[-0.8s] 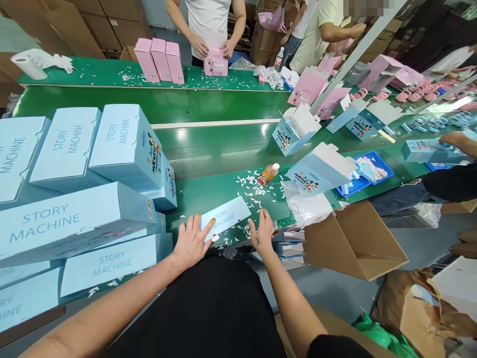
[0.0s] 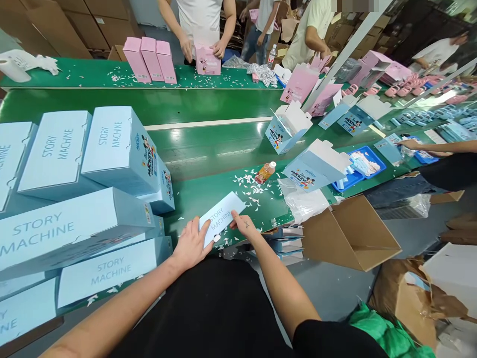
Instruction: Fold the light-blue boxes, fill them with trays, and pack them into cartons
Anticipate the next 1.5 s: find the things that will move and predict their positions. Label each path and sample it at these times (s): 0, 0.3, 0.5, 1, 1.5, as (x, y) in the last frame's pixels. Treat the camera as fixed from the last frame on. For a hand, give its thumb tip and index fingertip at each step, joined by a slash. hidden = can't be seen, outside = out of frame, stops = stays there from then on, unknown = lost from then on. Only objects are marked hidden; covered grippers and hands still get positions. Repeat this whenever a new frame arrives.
right hand: (232, 211)/(231, 228) (234, 212)/(232, 230) (227, 211)/(231, 228) (223, 229)/(227, 245) (214, 234)/(211, 250)

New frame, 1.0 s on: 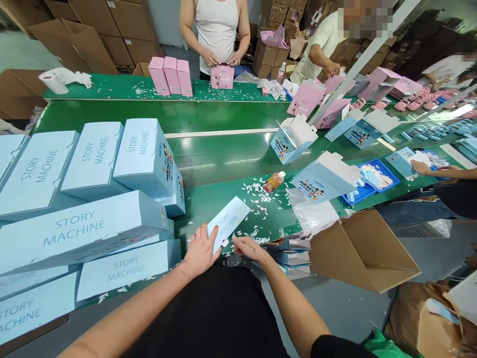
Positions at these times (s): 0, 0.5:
right hand: (233, 234)/(236, 250) (224, 238)/(219, 254)

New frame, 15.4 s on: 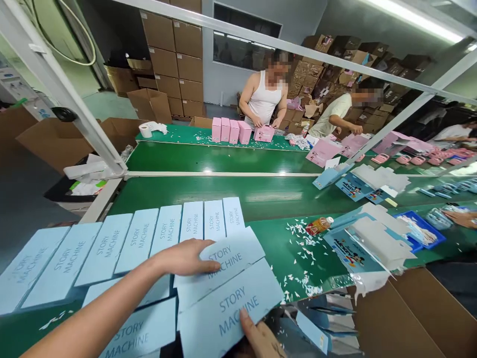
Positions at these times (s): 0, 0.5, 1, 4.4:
light-blue Story Machine box: (231, 310) (322, 242) (283, 218) hidden
light-blue Story Machine box: (220, 264) (293, 231) (268, 216) hidden
left hand: (220, 266)/(220, 256) (292, 232)/(284, 225) (273, 219)/(263, 218) unknown
right hand: (246, 316)/(233, 311) (328, 233)/(319, 236) (288, 211)/(284, 217) outside

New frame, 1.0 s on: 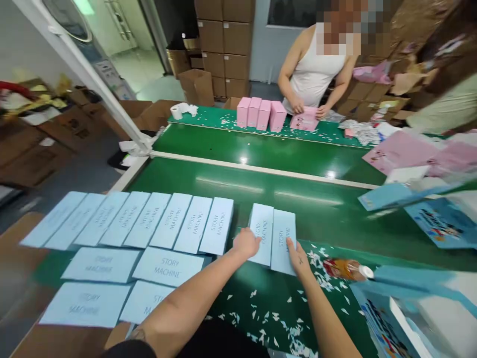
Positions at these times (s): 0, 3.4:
left hand: (263, 241)/(254, 233) outside
right hand: (289, 237)/(287, 239) outside

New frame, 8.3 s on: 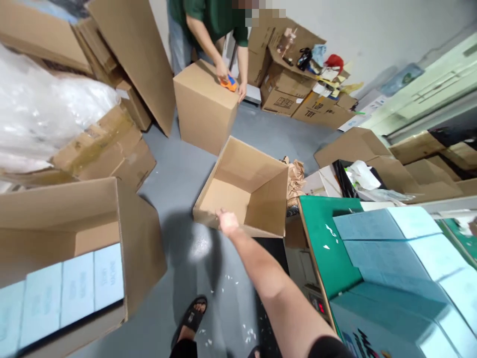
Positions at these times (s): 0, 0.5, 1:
open brown cardboard carton: (244, 189) (256, 252) outside
left hand: (211, 303)/(210, 275) (253, 346)/(264, 301) unknown
right hand: (224, 222)/(219, 218) (198, 330)/(211, 333) outside

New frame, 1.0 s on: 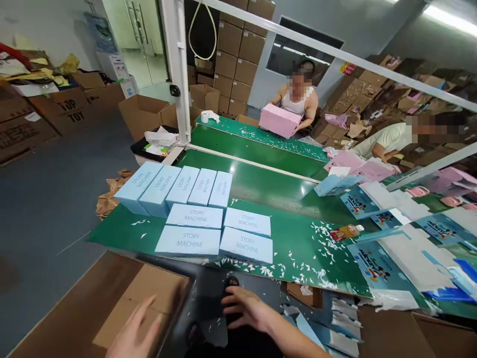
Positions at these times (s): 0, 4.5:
open light-blue cartoon box: (335, 183) (317, 177)
right hand: (229, 292)/(222, 295) (319, 167)/(322, 171)

